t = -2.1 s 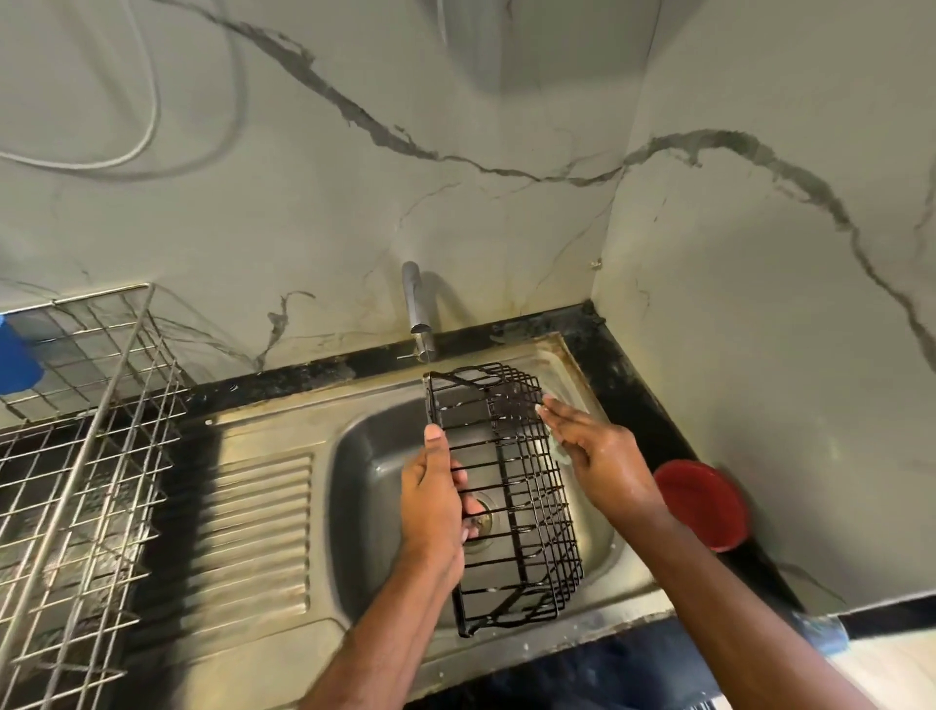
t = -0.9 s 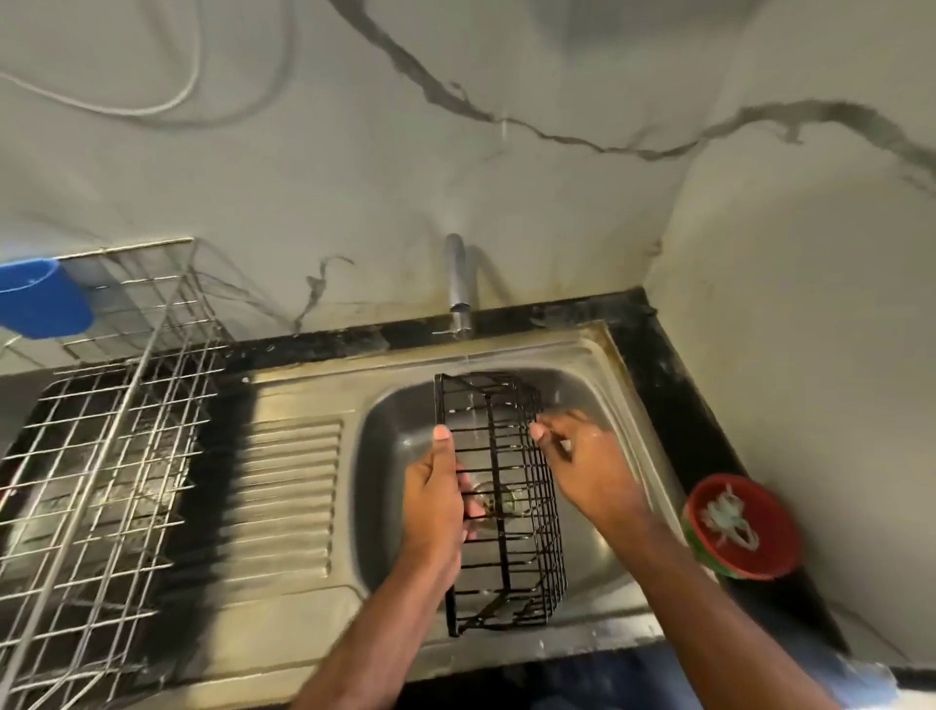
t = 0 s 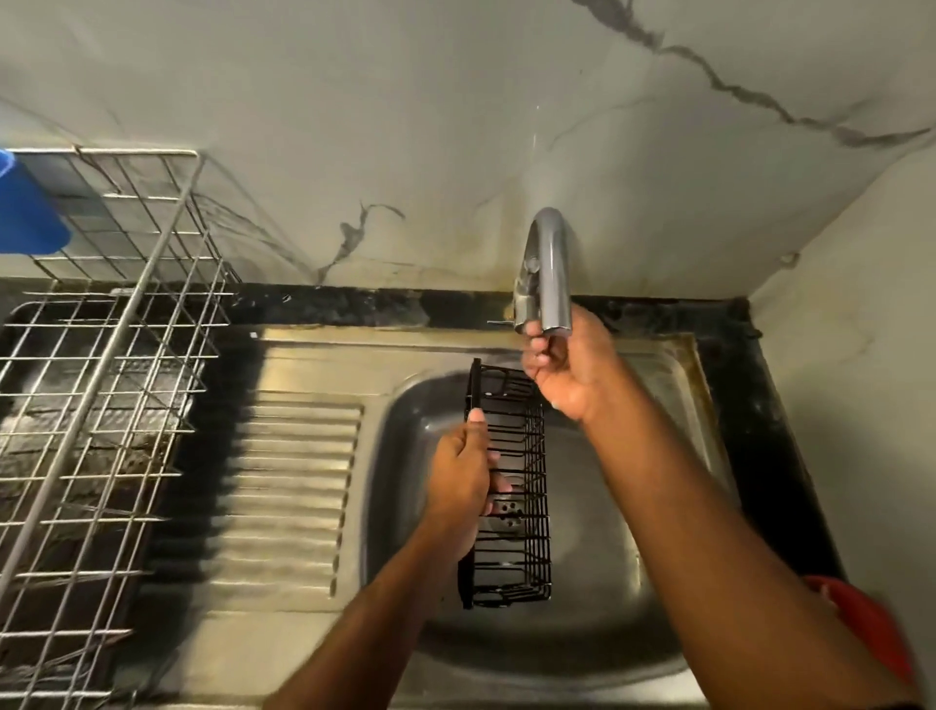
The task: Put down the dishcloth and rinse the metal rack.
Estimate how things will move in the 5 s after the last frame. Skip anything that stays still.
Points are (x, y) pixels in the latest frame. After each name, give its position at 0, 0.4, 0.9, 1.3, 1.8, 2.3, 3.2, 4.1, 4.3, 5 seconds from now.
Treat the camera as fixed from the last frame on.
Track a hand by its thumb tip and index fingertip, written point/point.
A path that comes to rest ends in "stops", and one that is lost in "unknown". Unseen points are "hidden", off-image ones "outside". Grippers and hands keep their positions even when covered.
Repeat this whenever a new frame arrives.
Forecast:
black wire basket rack: (507, 483) (513, 478) (513, 489) (512, 478) (528, 457) (555, 454) (570, 508) (570, 510) (574, 512) (552, 504)
left hand: (479, 410)/(494, 442) (507, 416)/(521, 433) (494, 441)/(510, 456) (484, 435)/(503, 458) (513, 363)/(505, 415) (503, 402)/(516, 393) (583, 552)/(539, 463) (566, 512)/(548, 478) (568, 517)/(552, 475) (541, 532)/(540, 484)
right hand: (536, 307)/(522, 314) (536, 314)/(523, 327) (491, 288)/(520, 323) (519, 293)/(504, 332) (589, 384)/(587, 434) (569, 395)/(545, 411) (589, 438)/(569, 419) (641, 453)/(604, 453) (642, 457)/(603, 456) (627, 451)/(586, 449)

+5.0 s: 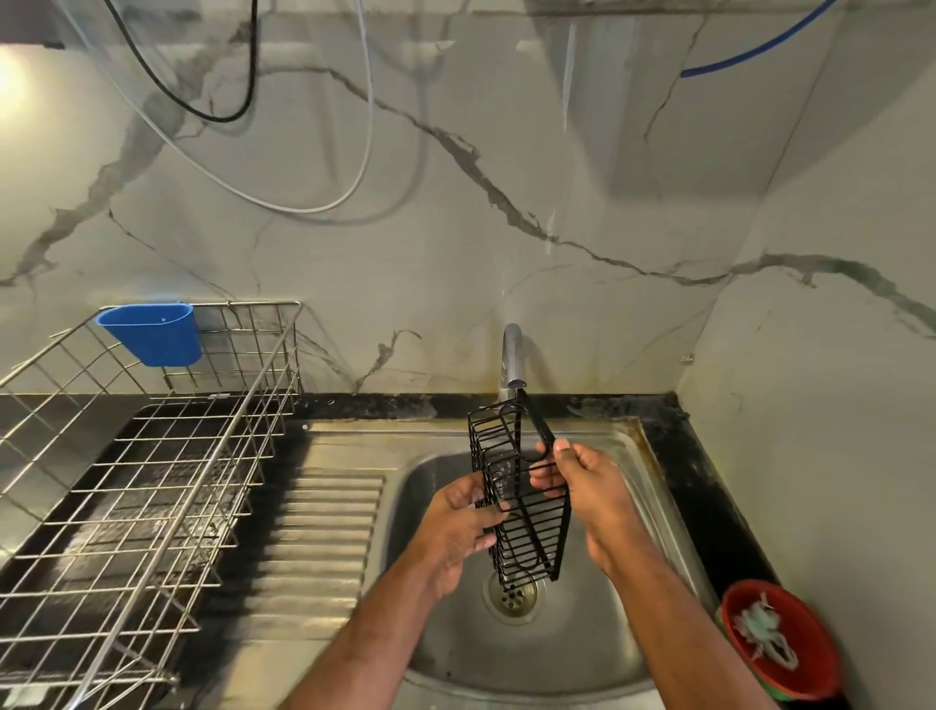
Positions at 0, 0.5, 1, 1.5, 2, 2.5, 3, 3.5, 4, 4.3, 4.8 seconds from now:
black wire basket rack: (521, 490) (514, 484) (524, 478) (522, 473) (519, 473) (513, 477) (503, 493) (517, 495) (522, 471) (530, 484) (526, 474)
left hand: (516, 515)/(513, 482) (510, 516)/(494, 477) (522, 514)/(504, 475) (517, 505)/(519, 466) (512, 487)/(513, 452) (512, 481)/(508, 447) (497, 501)/(481, 464) (512, 517)/(494, 480) (510, 485)/(509, 453) (502, 494)/(500, 469) (478, 472)/(508, 507)
right hand: (562, 445)/(538, 448) (559, 451)/(536, 451) (571, 448)/(548, 451) (547, 462)/(535, 452) (539, 457)/(533, 444) (539, 449)/(530, 447) (541, 447)/(531, 441) (564, 459)/(554, 447) (533, 470)/(537, 455) (530, 476)/(541, 462) (524, 470)/(536, 456)

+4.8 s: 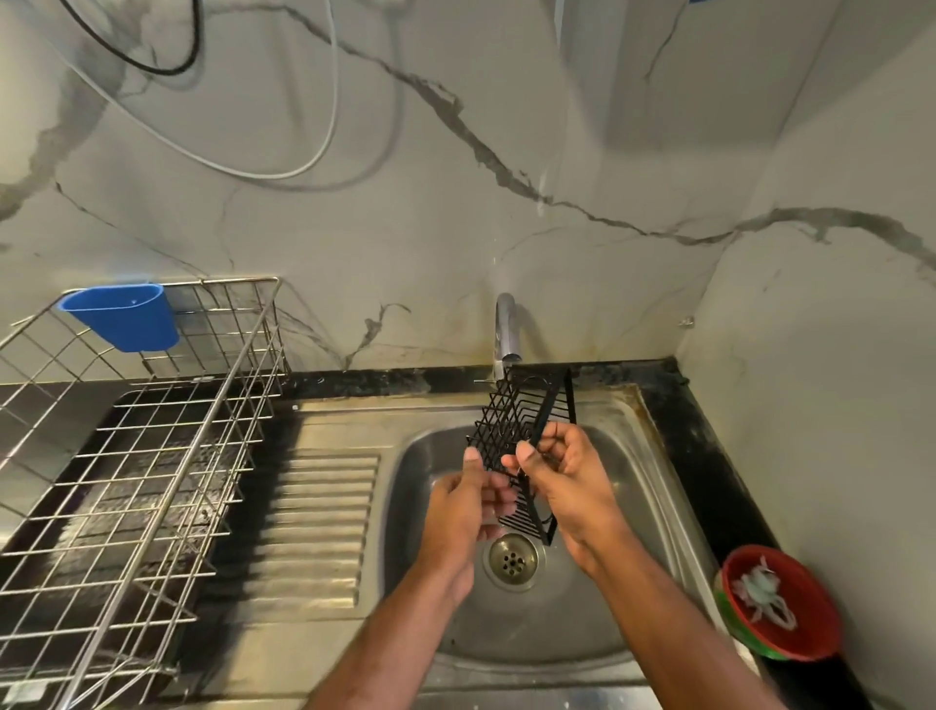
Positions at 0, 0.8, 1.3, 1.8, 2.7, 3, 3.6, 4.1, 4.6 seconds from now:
black wire basket rack: (524, 451) (506, 466) (494, 463) (492, 454) (484, 442) (480, 438) (489, 442) (509, 449) (499, 453)
left hand: (473, 452)/(506, 485) (463, 436)/(472, 438) (447, 432)/(453, 439) (485, 421)/(447, 418) (443, 432)/(413, 397) (435, 435)/(407, 398) (438, 434)/(420, 400) (463, 415)/(448, 397) (454, 433)/(445, 422)
right hand: (521, 448)/(533, 432) (588, 405)/(588, 404) (541, 420)/(542, 393) (555, 417)/(553, 391) (551, 408)/(542, 384) (547, 409)/(539, 387) (555, 407)/(553, 383) (571, 401)/(574, 377) (565, 396)/(571, 382)

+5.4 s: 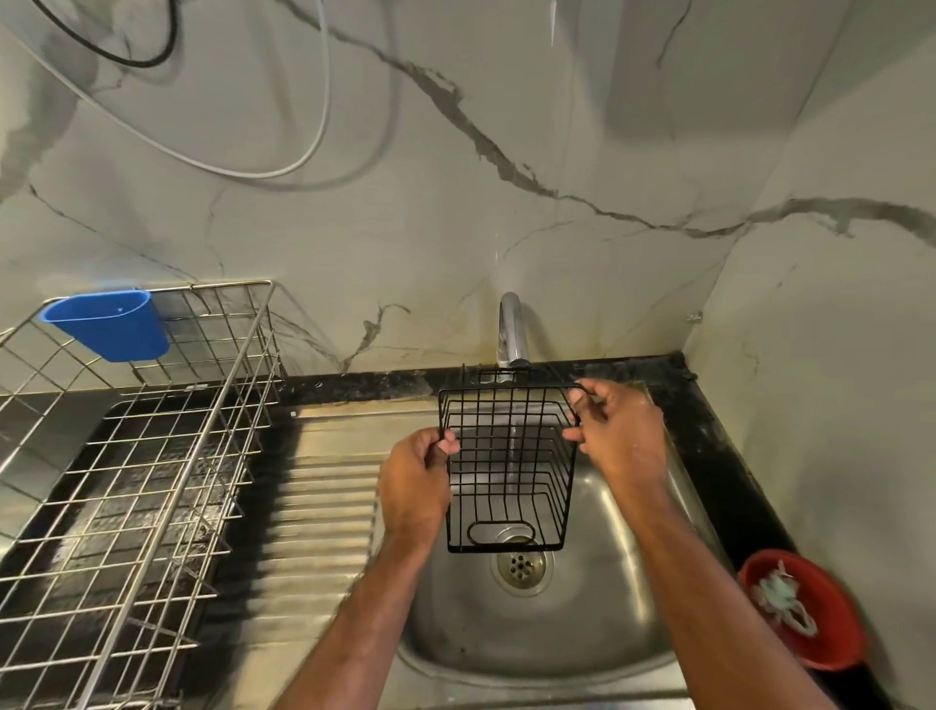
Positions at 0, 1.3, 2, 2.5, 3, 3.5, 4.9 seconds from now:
black wire basket rack: (507, 461) (531, 432) (541, 434) (552, 434) (554, 433) (555, 435) (570, 429)
left hand: (449, 435)/(458, 433) (432, 410)/(460, 427) (468, 406)/(488, 419) (464, 402)/(502, 423) (465, 397)/(502, 421) (490, 405)/(501, 421) (501, 415)/(519, 427)
right hand: (575, 391)/(583, 374) (598, 397)/(601, 382) (613, 407)/(620, 389) (622, 407)/(626, 391) (613, 418)/(617, 400) (616, 415)/(610, 404) (636, 409)/(629, 416)

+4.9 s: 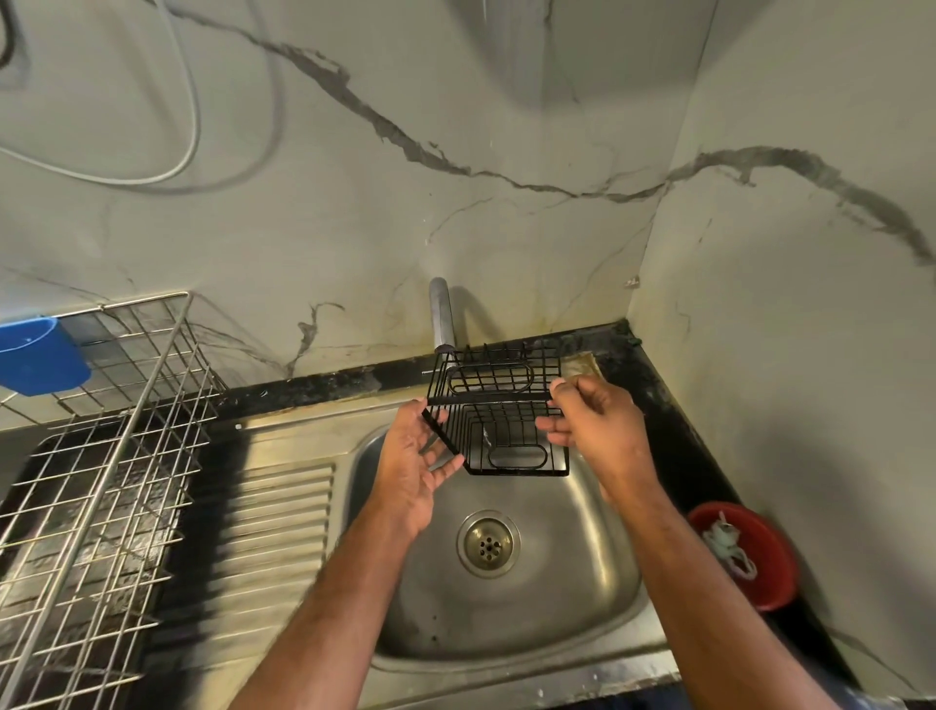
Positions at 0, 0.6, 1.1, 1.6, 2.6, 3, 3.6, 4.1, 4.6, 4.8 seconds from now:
black wire basket rack: (497, 410) (498, 418) (507, 432) (502, 425) (451, 440) (430, 440) (424, 457) (419, 470) (443, 473) (457, 491)
left hand: (430, 404)/(451, 414) (426, 393)/(453, 403) (451, 375)/(466, 388) (458, 361)/(467, 367) (409, 420)/(404, 419) (396, 439)/(385, 441) (412, 466)/(411, 490) (401, 477)/(394, 491) (409, 424)/(413, 426) (402, 411)/(416, 413)
right hand: (557, 382)/(550, 390) (545, 387)/(535, 396) (550, 397)/(543, 398) (534, 394)/(531, 394) (501, 385)/(499, 387) (481, 365)/(473, 367) (453, 356)/(437, 360) (450, 363)/(433, 360) (468, 441)/(486, 375) (512, 414)/(502, 377)

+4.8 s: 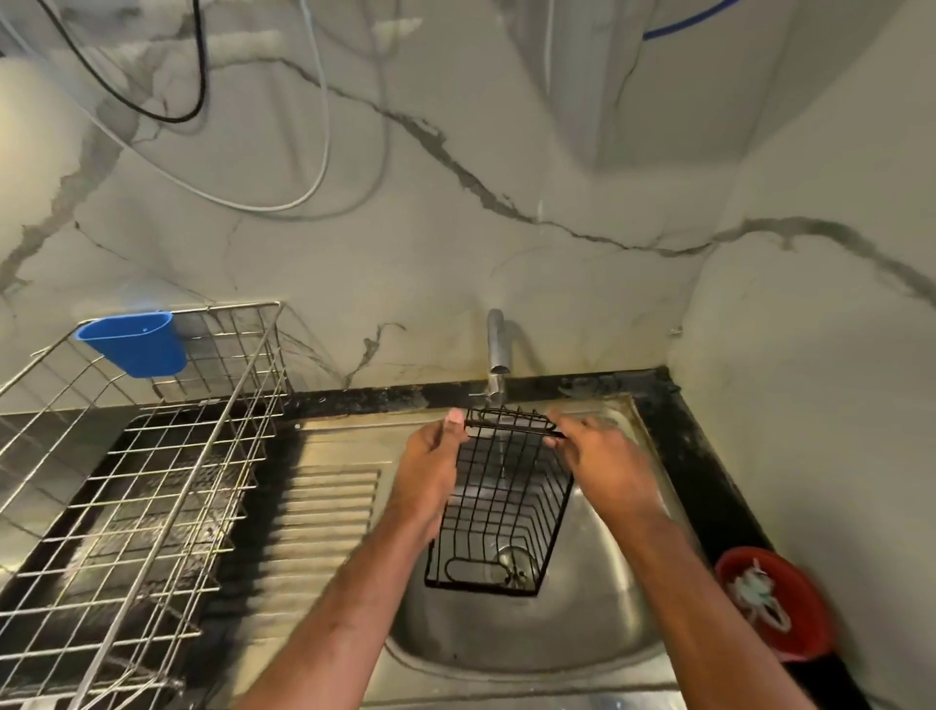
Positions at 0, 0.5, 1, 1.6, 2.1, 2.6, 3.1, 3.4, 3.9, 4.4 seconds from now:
black wire basket rack: (500, 498) (511, 517) (555, 428) (603, 434) (585, 453) (578, 466) (550, 471) (547, 461) (571, 442) (593, 414)
left hand: (459, 418)/(470, 423) (463, 454)/(457, 456) (492, 473)/(481, 470) (513, 485)/(517, 474) (492, 487)/(491, 481) (485, 483)/(480, 483) (458, 473)/(450, 479) (456, 472)/(447, 479) (482, 482)/(479, 485) (511, 478)/(508, 448)
right hand: (555, 434)/(549, 400) (608, 457)/(610, 469) (642, 443)/(634, 472) (692, 450)/(693, 476) (681, 466)/(674, 492) (687, 481)/(682, 505) (653, 493)/(649, 512) (649, 474)/(645, 497) (681, 462)/(678, 487) (694, 463)/(695, 468)

